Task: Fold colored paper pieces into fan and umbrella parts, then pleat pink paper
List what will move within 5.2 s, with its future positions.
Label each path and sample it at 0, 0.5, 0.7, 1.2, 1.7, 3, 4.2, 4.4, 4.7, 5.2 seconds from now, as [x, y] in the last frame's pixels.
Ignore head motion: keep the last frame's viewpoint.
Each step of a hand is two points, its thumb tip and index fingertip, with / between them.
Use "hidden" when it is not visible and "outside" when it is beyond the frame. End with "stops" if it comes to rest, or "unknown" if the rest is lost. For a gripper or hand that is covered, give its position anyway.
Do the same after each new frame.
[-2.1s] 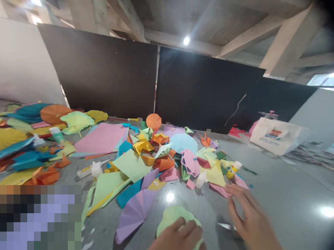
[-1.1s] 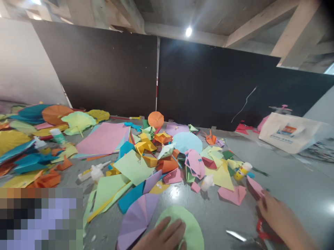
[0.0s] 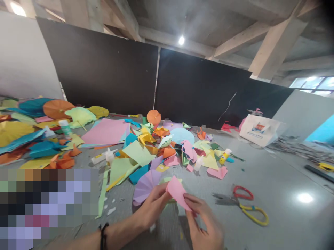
creased pink paper scrap: [177, 192] [182, 198] [180, 196] [179, 194] [187, 186] [193, 204] [216, 173] [211, 176] [186, 189] [186, 205]
left hand: [177, 189]/[180, 199] [179, 199]/[179, 189] [179, 196]/[179, 188] [178, 192]/[176, 185] [175, 187]/[175, 180] [185, 202]/[192, 220] [174, 177]/[172, 182] [175, 180]/[175, 177] [174, 189]/[176, 187] [170, 212]/[173, 213]
right hand: [191, 206]/[185, 204] [190, 200]/[198, 187] [190, 201]/[190, 192] [193, 201]/[187, 191] [211, 201]/[207, 210] [190, 215]/[188, 231] unknown

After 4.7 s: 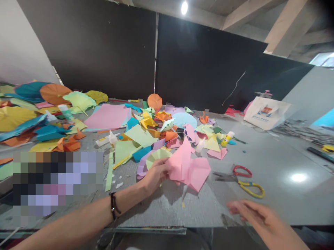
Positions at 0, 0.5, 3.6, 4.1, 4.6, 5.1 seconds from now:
creased pink paper scrap: [188, 168] [187, 182] [231, 158] stops
large pink paper sheet: [108, 117] [108, 117] [124, 108] [145, 134] [195, 197] [187, 198]
left hand: [176, 167]/[178, 166] [172, 186]/[175, 188] [125, 116]/[114, 120] unknown
right hand: [236, 201]/[230, 204] [212, 182]/[207, 168] unknown

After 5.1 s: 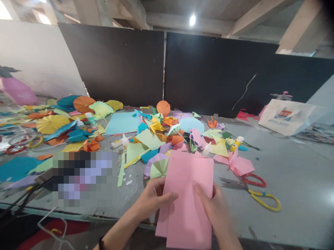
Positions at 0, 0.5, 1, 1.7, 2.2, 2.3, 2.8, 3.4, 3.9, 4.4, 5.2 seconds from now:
large pink paper sheet: [188, 198] [188, 198] [189, 194] [191, 197] [194, 205] [194, 207] [195, 204] [199, 203] [199, 202] [194, 190] [191, 187]
left hand: [180, 195]/[180, 191] [179, 193]/[174, 204] [178, 191]/[168, 203] [177, 191]/[164, 206] [178, 196]/[164, 210] [179, 197]/[164, 211] [179, 196]/[164, 211] [182, 202]/[172, 212] [182, 201]/[173, 212] [178, 192]/[169, 202] [176, 187]/[168, 198]
right hand: [192, 181]/[194, 181] [196, 184]/[195, 179] [196, 182]/[198, 178] [201, 183]/[201, 179] [203, 183]/[201, 180] [203, 183]/[202, 182] [203, 182]/[203, 182] [208, 181]/[208, 184] [208, 181]/[208, 183] [208, 181]/[208, 185] [209, 186]/[209, 198]

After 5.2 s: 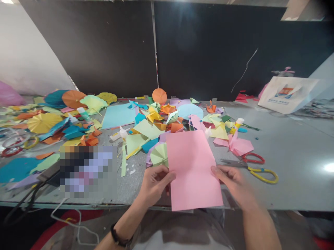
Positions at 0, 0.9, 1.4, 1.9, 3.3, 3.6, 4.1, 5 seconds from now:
large pink paper sheet: [193, 171] [189, 164] [197, 174] [202, 184] [207, 198] [206, 196] [204, 188] [192, 198]
left hand: [178, 172]/[171, 182] [175, 168]/[168, 179] [181, 177]/[172, 185] [185, 183]/[176, 190] [190, 194]/[178, 201] [189, 192]/[179, 199] [187, 186]/[178, 194] [173, 167]/[177, 174]
right hand: [211, 168]/[211, 179] [213, 185]/[209, 195] [214, 173]/[229, 191] [219, 167]/[224, 179] [230, 159]/[229, 170] [232, 159]/[228, 170] [227, 161]/[224, 171] [201, 169]/[203, 180]

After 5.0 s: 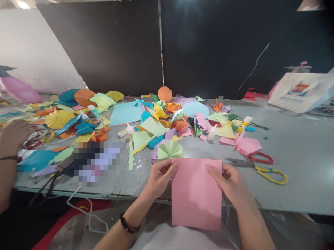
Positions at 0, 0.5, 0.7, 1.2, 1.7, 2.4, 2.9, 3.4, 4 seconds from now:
large pink paper sheet: [197, 193] [195, 194] [195, 194] [203, 195] [202, 188] [205, 197] [222, 190] [223, 181] [224, 181]
left hand: [178, 163]/[182, 170] [180, 164]/[176, 177] [177, 164]/[172, 178] [187, 159]/[179, 176] [184, 150]/[177, 165] [201, 166]/[190, 182] [198, 171]/[196, 180] [192, 158]/[187, 165] [192, 158]/[188, 167]
right hand: [206, 165]/[208, 176] [208, 164]/[207, 174] [211, 163]/[208, 174] [225, 160]/[222, 167] [220, 162]/[219, 175] [219, 172]/[217, 154] [260, 159]/[257, 161] [272, 167]/[278, 168] [271, 169]/[276, 166]

